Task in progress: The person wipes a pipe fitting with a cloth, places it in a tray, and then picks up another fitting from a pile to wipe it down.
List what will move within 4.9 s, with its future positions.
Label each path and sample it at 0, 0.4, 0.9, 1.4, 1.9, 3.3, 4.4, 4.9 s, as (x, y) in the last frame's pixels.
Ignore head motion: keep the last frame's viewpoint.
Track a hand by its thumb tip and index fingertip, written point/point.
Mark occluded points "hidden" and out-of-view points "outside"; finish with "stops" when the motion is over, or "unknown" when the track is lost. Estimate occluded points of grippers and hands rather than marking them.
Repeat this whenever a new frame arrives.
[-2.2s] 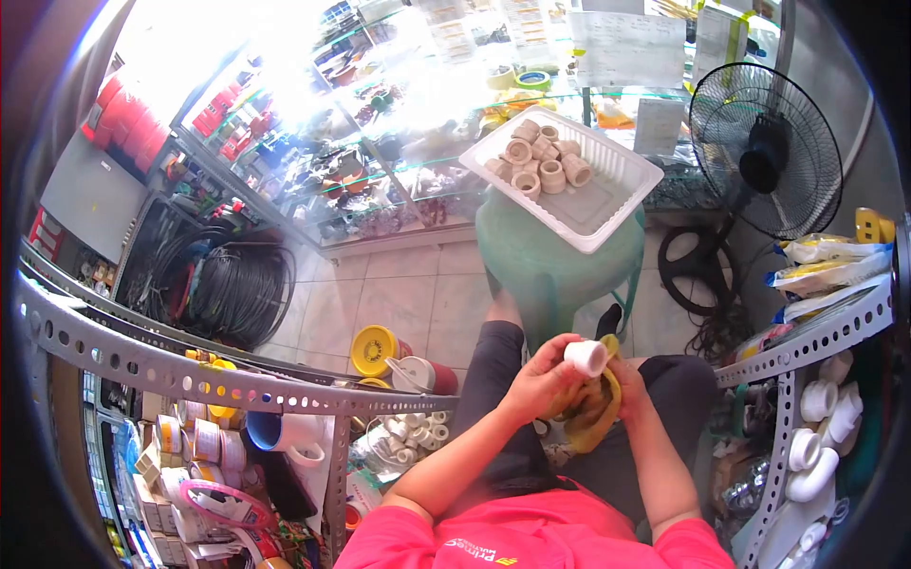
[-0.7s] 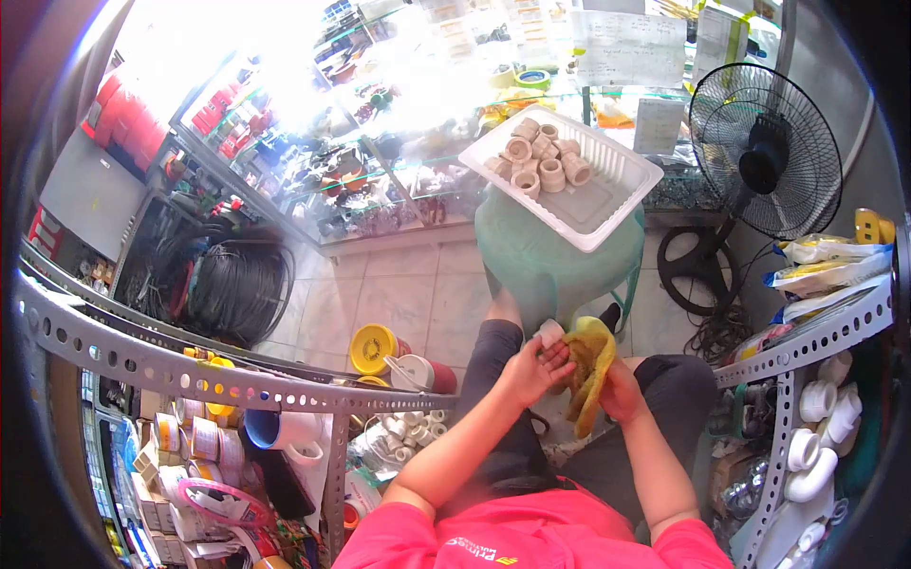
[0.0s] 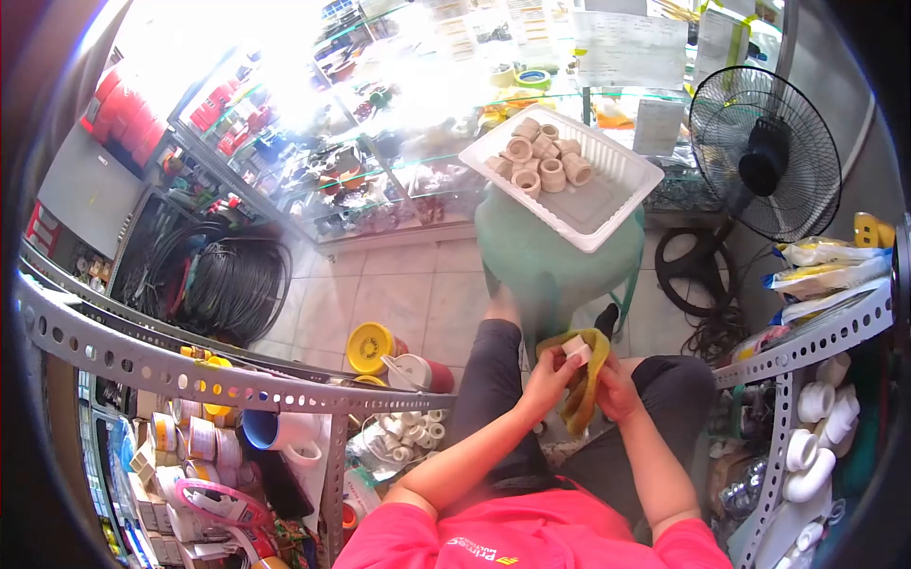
white pipe fitting: (575, 350) (580, 354) (576, 355) (571, 355) (586, 355) (577, 369) (567, 349) (569, 358)
left hand: (578, 357)/(567, 347) (580, 362)/(572, 340) (580, 363)/(573, 357) (565, 334)/(568, 345) (583, 338)/(579, 339) (580, 352)/(576, 354) (549, 334)/(565, 328) (562, 342)/(564, 339)
right hand: (599, 361)/(587, 345) (604, 358)/(598, 339) (597, 366)/(593, 356) (581, 374)/(583, 356) (596, 368)/(594, 361) (584, 376)/(592, 364) (595, 378)/(586, 364) (576, 385)/(574, 372)

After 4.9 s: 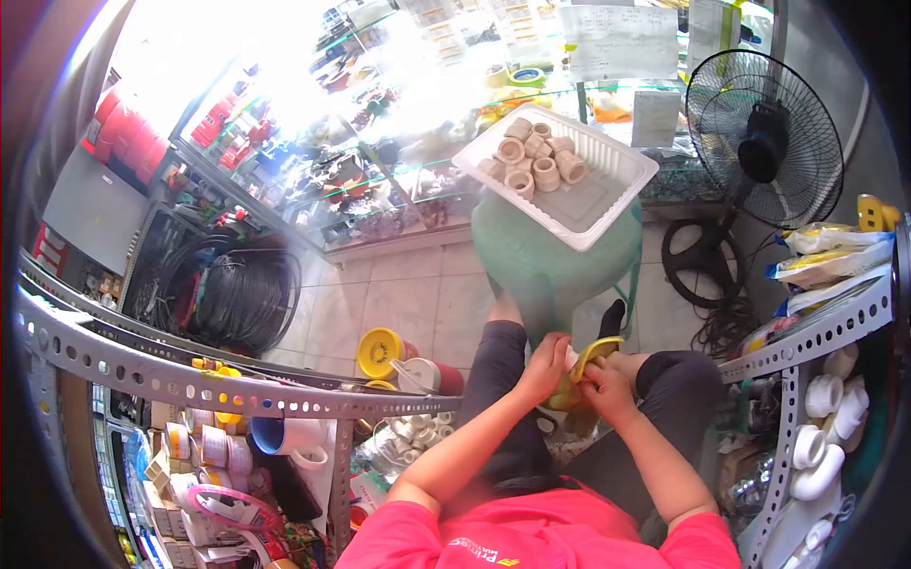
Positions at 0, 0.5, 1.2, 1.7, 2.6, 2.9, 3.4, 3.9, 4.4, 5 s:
white pipe fitting: (571, 357) (580, 350) (558, 357) (583, 387) (597, 460) (579, 368) (561, 348) (592, 359) (621, 368) (638, 340)
yellow cloth: (584, 378) (587, 390) (604, 355) (594, 357) (609, 374) (614, 375) (602, 377) (604, 377) (605, 387) (616, 364)
left hand: (563, 341)/(566, 338) (576, 347)/(575, 335) (540, 334)/(569, 344) (581, 354)/(600, 384) (621, 434)/(629, 423) (564, 343)/(576, 353) (541, 334)/(561, 345) (584, 365)/(586, 341) (568, 360)/(574, 356) (578, 330)/(597, 332)
right hand: (579, 384)/(577, 372) (600, 358)/(583, 354) (631, 354)/(613, 332) (606, 354)/(599, 348) (600, 357)/(585, 349) (592, 360)/(589, 335) (587, 370)/(582, 355) (582, 372)/(583, 348) (614, 358)/(608, 343) (631, 342)/(626, 326)

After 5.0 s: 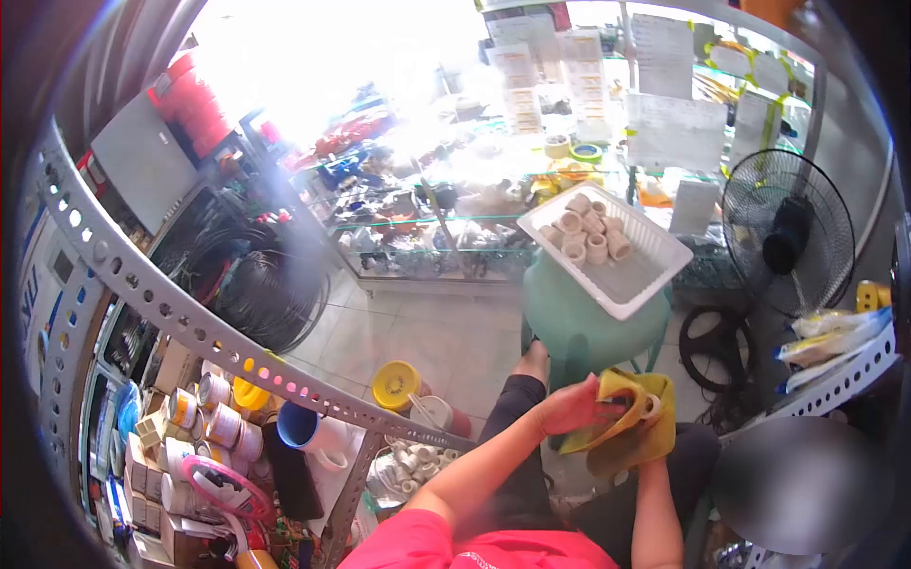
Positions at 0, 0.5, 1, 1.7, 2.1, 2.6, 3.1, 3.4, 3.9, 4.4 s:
white pipe fitting: (651, 407) (631, 405) hidden hidden hidden hidden hidden hidden hidden hidden
left hand: (604, 388)/(619, 393) (600, 405)/(609, 399) (599, 413)/(605, 406) (607, 403)/(611, 391) (603, 415)/(608, 409) (615, 434)/(618, 421) (614, 416)/(619, 411) (616, 432)/(619, 418) (607, 432)/(614, 419) (600, 414)/(600, 411)
right hand: (644, 407)/(641, 393) (628, 409)/(629, 396) (593, 432)/(602, 408) unknown

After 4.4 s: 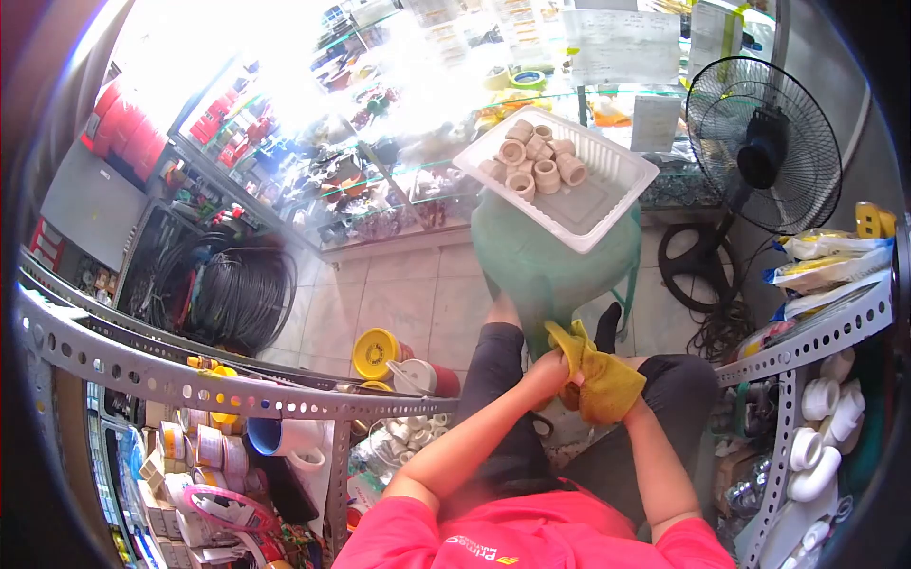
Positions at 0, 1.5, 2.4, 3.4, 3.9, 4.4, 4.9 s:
white pipe fitting: hidden (586, 354) (624, 340) (577, 363) (621, 348) (600, 358) (569, 370)
left hand: (580, 358)/(581, 355) (574, 350)/(577, 343) (562, 367)/(577, 365) (577, 355)/(575, 344) (570, 364)/(571, 358) (602, 376)/(599, 340) (566, 344)/(571, 347)
right hand: (576, 383)/(577, 370) (616, 352)/(603, 337) (623, 338)/(615, 326) (587, 374)/(590, 350) (625, 338)/(616, 332) (581, 384)/(594, 340) (576, 385)/(578, 362)

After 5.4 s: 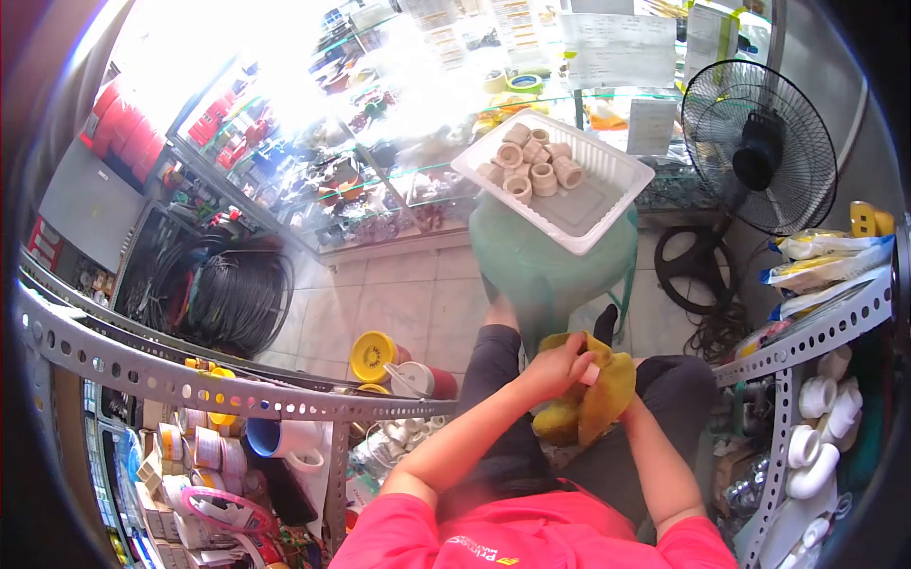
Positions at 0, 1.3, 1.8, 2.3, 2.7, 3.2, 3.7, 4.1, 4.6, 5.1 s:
white pipe fitting: (587, 373) (592, 368) (560, 343) (580, 351) (581, 351) (553, 369) (558, 368) (584, 357) (543, 357) (560, 356)
yellow cloth: (598, 393) (607, 384) (608, 376) (601, 379) (600, 379) (575, 387) (573, 388) (590, 383) (607, 374) (601, 375)
left hand: (591, 353)/(582, 343) (592, 354)/(590, 351) (549, 346)/(556, 329) (576, 352)/(575, 337) (574, 351)/(569, 348) (547, 349)/(545, 368) (555, 349)/(548, 377) (584, 356)/(581, 341) (537, 339)/(555, 340) (542, 340)/(561, 350)
right hand: (580, 374)/(575, 362) (589, 372)/(583, 360) (615, 355)/(602, 348) (600, 355)/(584, 351) (599, 365)/(585, 359) (572, 392)/(570, 383) (568, 396)/(563, 375) (591, 367)/(582, 362) (627, 354)/(599, 342) (603, 359)/(586, 349)

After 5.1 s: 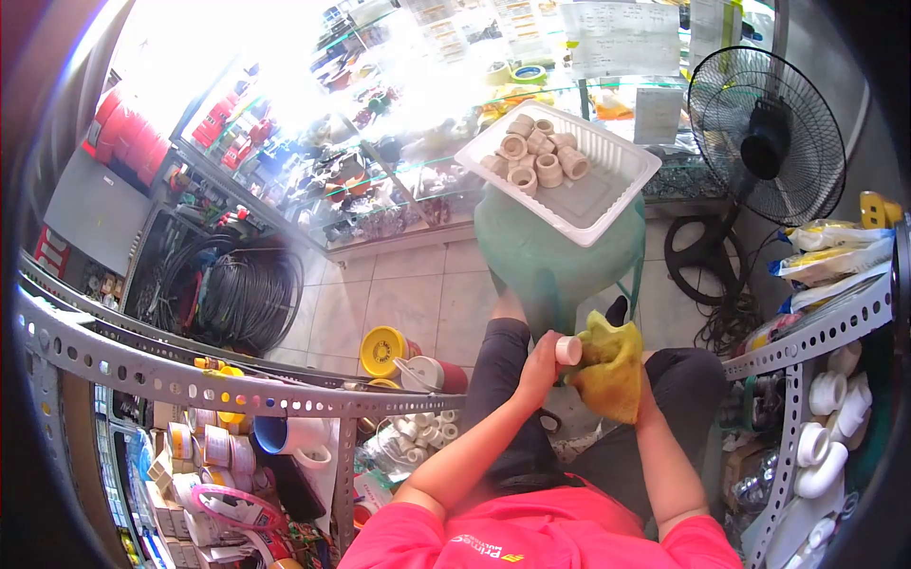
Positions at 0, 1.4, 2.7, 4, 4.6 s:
white pipe fitting: (568, 350) (578, 348) (591, 352) hidden (595, 355)
left hand: (550, 333)/(569, 344) (557, 337)/(578, 331) (591, 353)/(583, 328) (597, 385)/(603, 351) (595, 359)/(590, 353)
right hand: (611, 353)/(594, 342) (640, 345)/(620, 332) (593, 365)/(593, 348) (605, 361)/(610, 348) (600, 370)/(601, 350)

